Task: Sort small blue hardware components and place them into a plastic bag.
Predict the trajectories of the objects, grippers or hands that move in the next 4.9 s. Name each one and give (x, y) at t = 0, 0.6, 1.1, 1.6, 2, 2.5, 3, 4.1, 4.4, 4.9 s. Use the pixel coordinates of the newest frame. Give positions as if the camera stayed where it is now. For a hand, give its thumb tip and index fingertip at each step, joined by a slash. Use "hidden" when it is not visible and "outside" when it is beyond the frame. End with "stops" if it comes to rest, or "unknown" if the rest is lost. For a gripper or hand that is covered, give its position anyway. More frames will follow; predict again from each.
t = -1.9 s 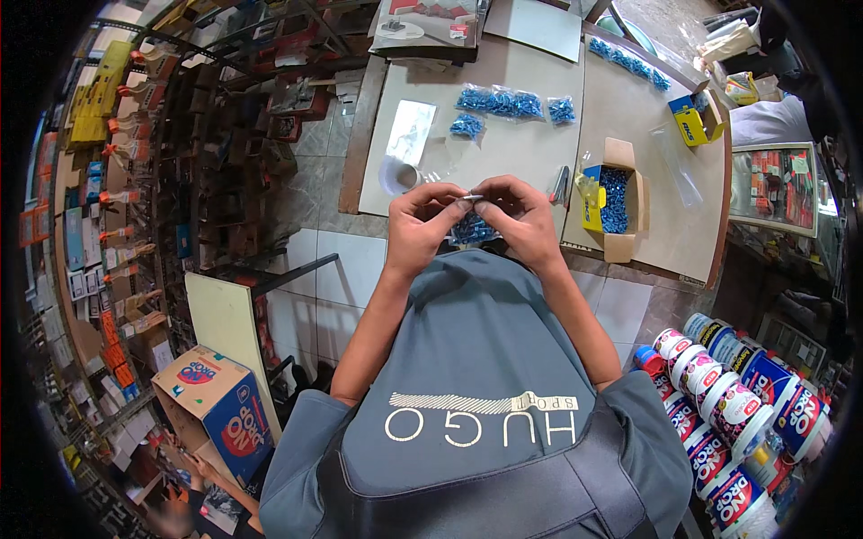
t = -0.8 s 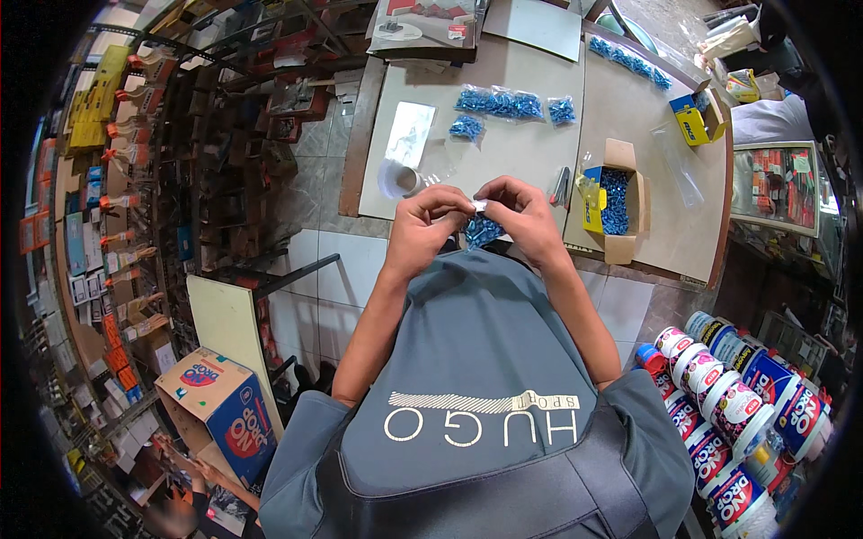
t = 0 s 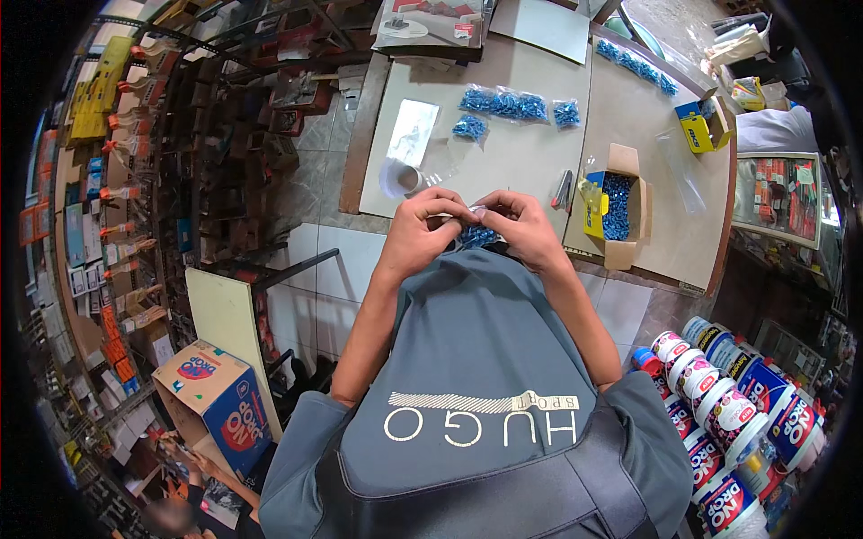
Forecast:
small clear bag of blue screws: (477, 232) (468, 224) (461, 222) (450, 226) (445, 227) (450, 230) (486, 232) (481, 232) (447, 224) (424, 215)
red and silver stapler: (562, 190) (562, 190) (562, 190) (562, 190) (562, 190) (563, 187) (545, 184) (530, 214) (498, 207) (478, 197)
left hand: (460, 224)/(471, 216) (462, 209)/(460, 202) (460, 209)/(460, 204) (454, 217)/(454, 210) (458, 220)/(455, 210) (463, 222)/(456, 210) (498, 230)/(491, 218) (498, 230)/(481, 208) (465, 227)/(451, 202) (458, 227)/(444, 201)
right hand: (479, 213)/(474, 212) (477, 209)/(474, 204) (474, 209)/(471, 203) (467, 215)/(465, 209) (471, 214)/(470, 211) (544, 195)/(566, 176) (541, 197)/(546, 182) (523, 231)/(523, 199) (490, 227)/(494, 197) (464, 212)/(475, 191)

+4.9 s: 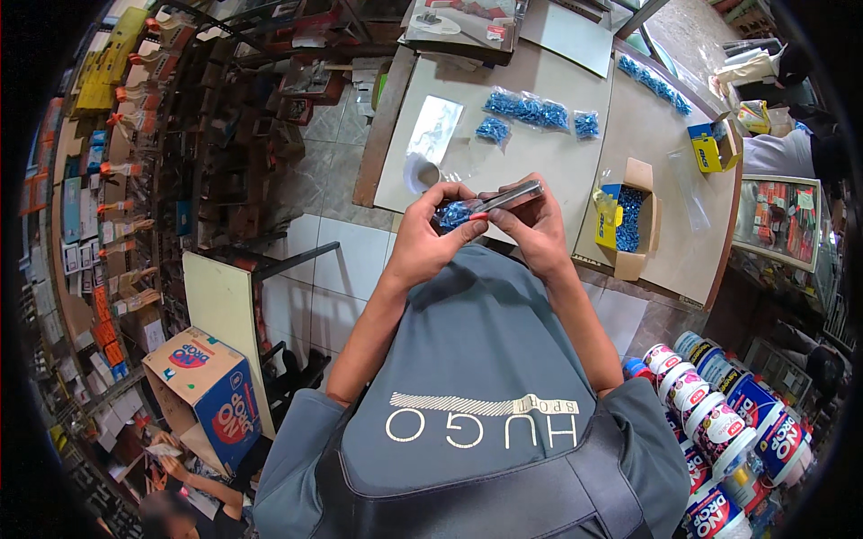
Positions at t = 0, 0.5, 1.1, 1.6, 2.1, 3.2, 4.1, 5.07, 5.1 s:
small clear bag of blue screws: (454, 213) (448, 219) (449, 218) (502, 173) (518, 138) stops
red and silver stapler: (507, 199) (539, 175) (540, 195) (544, 196) stops
left hand: (488, 227)/(474, 200) (461, 214)/(460, 198) (456, 209)/(454, 201) (493, 163)/(490, 151) (493, 152)/(497, 128) (489, 160)/(499, 126) (436, 125)/(439, 117) (459, 158)/(466, 154) (461, 164)/(468, 158)
right hand: (494, 213)/(506, 193) (532, 182)/(534, 169) (533, 202)/(544, 181) (505, 178)/(505, 167) (525, 143)/(532, 141) (567, 144)/(576, 121) (483, 166)/(478, 154) (478, 170)/(476, 159) (477, 174)/(477, 162)

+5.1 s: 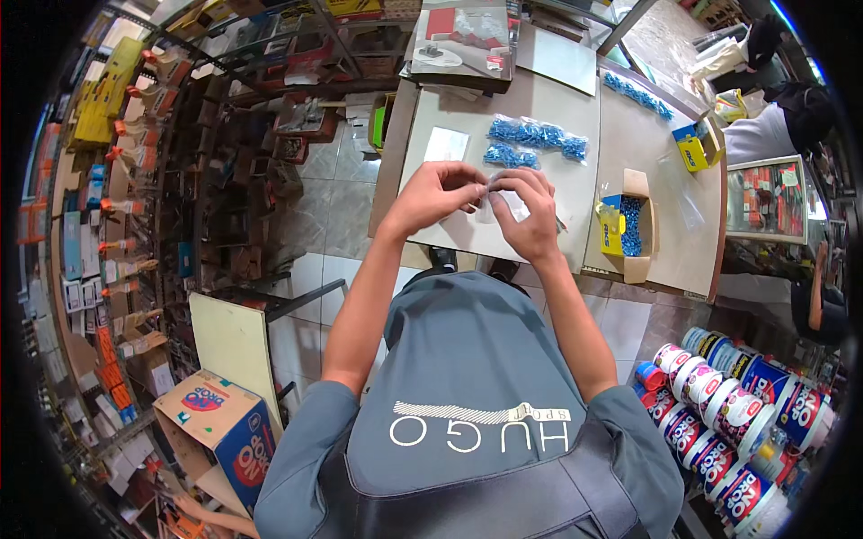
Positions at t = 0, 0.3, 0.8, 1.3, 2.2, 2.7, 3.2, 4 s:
empty clear plastic bag: (503, 199) (509, 206) (529, 219) (540, 213) (550, 210) (547, 210) (546, 213) (531, 218)
left hand: (482, 190)/(486, 184) (493, 214)/(492, 202) (511, 224)/(510, 214) (521, 220)/(517, 212) (537, 235)/(539, 224) (533, 235)/(537, 223) (536, 234)/(536, 217) (518, 229)/(515, 219)
right hand: (496, 198)/(496, 187) (497, 226)/(504, 209) (518, 238)/(520, 224) (530, 238)/(534, 228) (556, 232)/(562, 220) (551, 236)/(556, 228) (550, 236)/(559, 229) (567, 237)/(571, 222)

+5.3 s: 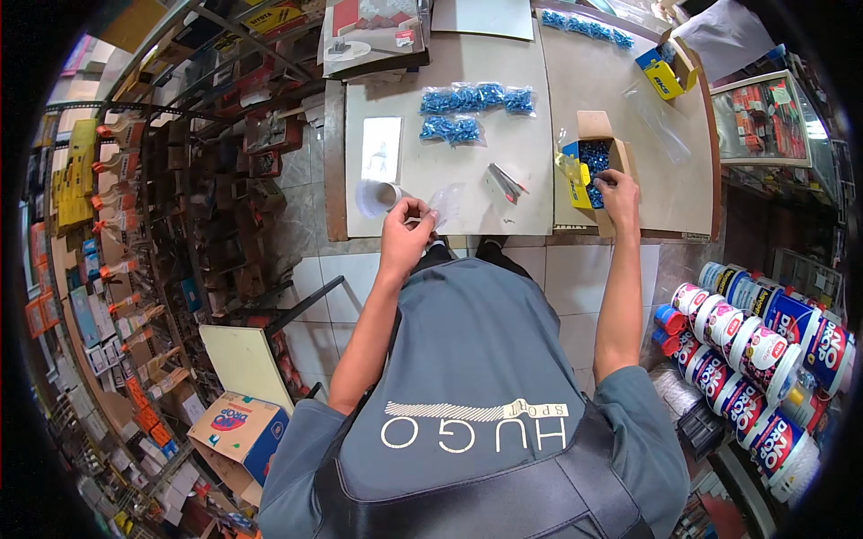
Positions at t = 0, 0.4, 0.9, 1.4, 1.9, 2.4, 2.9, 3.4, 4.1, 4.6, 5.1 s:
pinch of blue screws: hidden (608, 175) (503, 186) (479, 182) stops
pinch of blue screws: hidden hidden hidden hidden hidden (605, 174) (521, 171) (475, 178) (484, 177) stops
pinch of blue screws: hidden hidden hidden hidden hidden hidden hidden hidden hidden (601, 178) (554, 168)
right hand: (600, 182)/(602, 173) (607, 169)/(606, 167) (505, 178)/(503, 173) (497, 179)/(499, 167) (594, 179)/(597, 163) (606, 171)/(606, 167) (528, 166)/(520, 161) (481, 179)/(476, 170) (588, 175)/(595, 161) (601, 176)/(604, 168) (561, 167)/(557, 160)

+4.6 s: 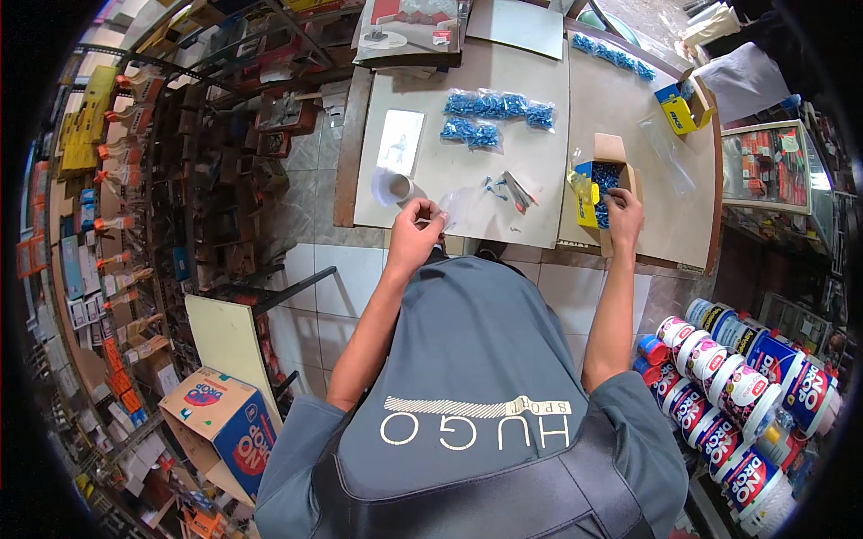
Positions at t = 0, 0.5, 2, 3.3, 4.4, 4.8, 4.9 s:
pinch of blue screws: (608, 198) (567, 182) (495, 185) hidden hidden hidden hidden
pinch of blue screws: hidden hidden (612, 195) (594, 187) (497, 184) hidden hidden
right hand: (607, 197)/(611, 190) (571, 184)/(568, 177) (608, 192)/(611, 189) (605, 177)/(598, 171) (597, 184)/(602, 167) (602, 198)/(604, 186) (606, 199)/(607, 188)

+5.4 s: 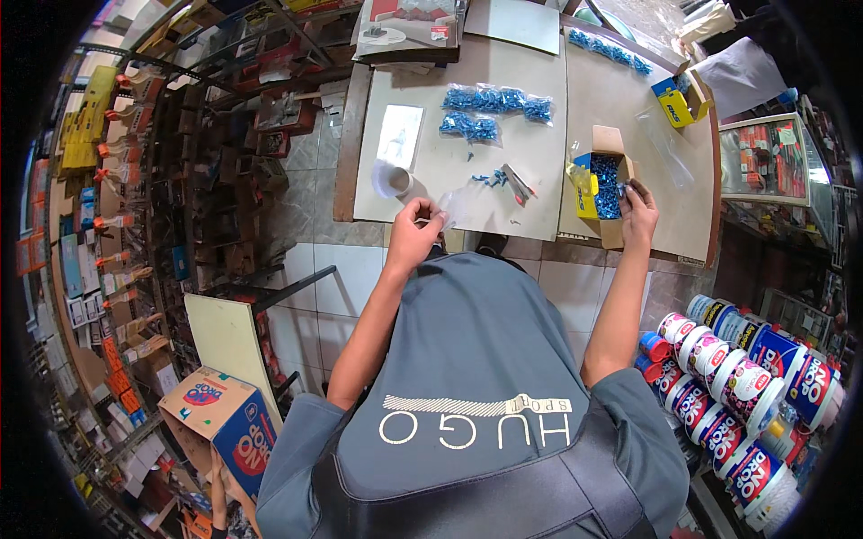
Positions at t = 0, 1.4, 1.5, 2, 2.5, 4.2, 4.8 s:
pinch of blue screws: hidden (609, 193) (611, 192) (614, 165) (565, 176) hidden (512, 167)
right hand: (628, 187)/(631, 179) (605, 193)/(609, 189) (608, 191)/(612, 187) (619, 167)/(613, 159) (571, 162)/(564, 161) (541, 131)/(551, 136) (520, 164)/(513, 159)

